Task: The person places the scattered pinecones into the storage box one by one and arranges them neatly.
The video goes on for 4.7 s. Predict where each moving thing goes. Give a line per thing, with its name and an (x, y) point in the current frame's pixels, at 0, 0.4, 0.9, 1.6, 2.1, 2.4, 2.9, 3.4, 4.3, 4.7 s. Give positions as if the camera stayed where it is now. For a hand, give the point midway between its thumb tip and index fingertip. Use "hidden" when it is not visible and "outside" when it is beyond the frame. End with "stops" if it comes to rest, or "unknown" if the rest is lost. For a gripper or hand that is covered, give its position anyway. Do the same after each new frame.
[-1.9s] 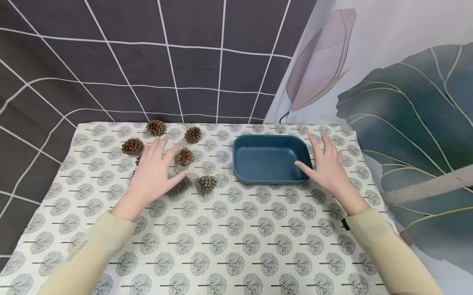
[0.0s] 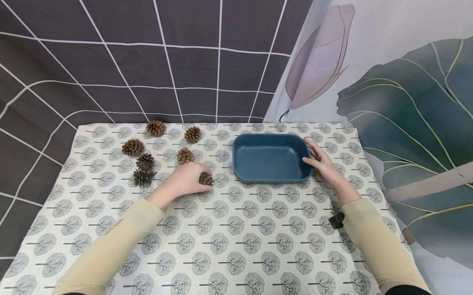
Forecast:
small brown pinecone: (205, 179) (205, 174) (210, 162) (238, 153) (247, 162) (249, 164) (249, 167) (247, 167) stops
left hand: (214, 182) (213, 176) (218, 160) (246, 150) (256, 160) (257, 164) (255, 169) (255, 170) (223, 134) (208, 126)

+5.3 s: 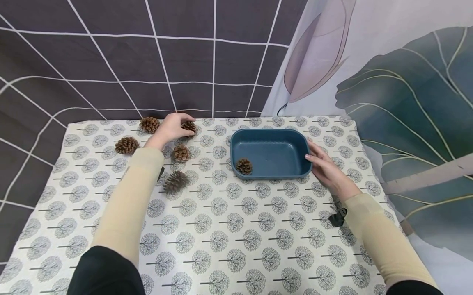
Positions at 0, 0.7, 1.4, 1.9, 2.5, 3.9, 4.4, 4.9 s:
golden brown pinecone: (188, 129) (187, 128) (209, 124) (229, 129) (254, 144) (261, 163) (261, 165) (264, 166)
left hand: (196, 126) (194, 124) (214, 119) (237, 123) (262, 141) (271, 165) stops

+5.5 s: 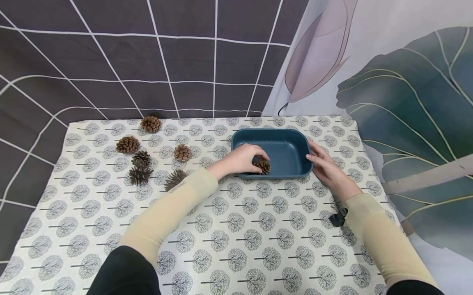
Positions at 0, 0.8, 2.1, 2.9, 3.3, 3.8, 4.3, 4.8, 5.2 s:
light brown pinecone: (182, 153) (182, 153) (181, 153) (182, 153) (184, 148) (198, 139) (222, 133) (249, 138) (269, 143)
left hand: (269, 167) (244, 148) (189, 148) (186, 150) (188, 145) (203, 136) (228, 131) (255, 135) (276, 140)

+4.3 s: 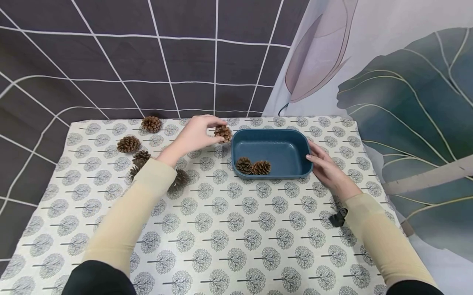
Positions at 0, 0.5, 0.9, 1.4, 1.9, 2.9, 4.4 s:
light brown pinecone: (222, 134) (249, 138) (269, 143) (279, 155) (281, 162) (277, 166) (277, 168)
left hand: (228, 131) (255, 136) (276, 140) (288, 153) (289, 162) (285, 167) (257, 161)

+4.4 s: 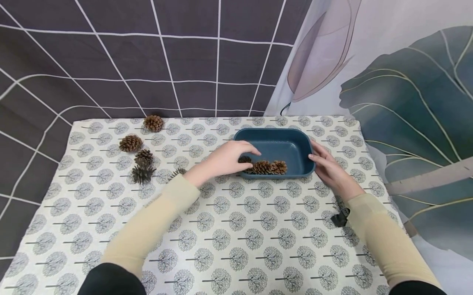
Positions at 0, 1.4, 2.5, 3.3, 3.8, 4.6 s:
large grey-brown pinecone: (177, 174) (177, 174) (178, 179) (202, 171) (233, 158) (279, 150)
left hand: (259, 160) (174, 176) (177, 180) (199, 171) (229, 157) (282, 148)

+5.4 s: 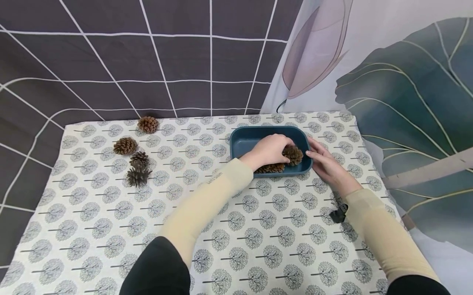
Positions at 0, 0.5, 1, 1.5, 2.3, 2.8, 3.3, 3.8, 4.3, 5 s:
left hand: (297, 153) (299, 158) (301, 162) (301, 158) (255, 135) (214, 124) (177, 122) (150, 118) (148, 122) (147, 121)

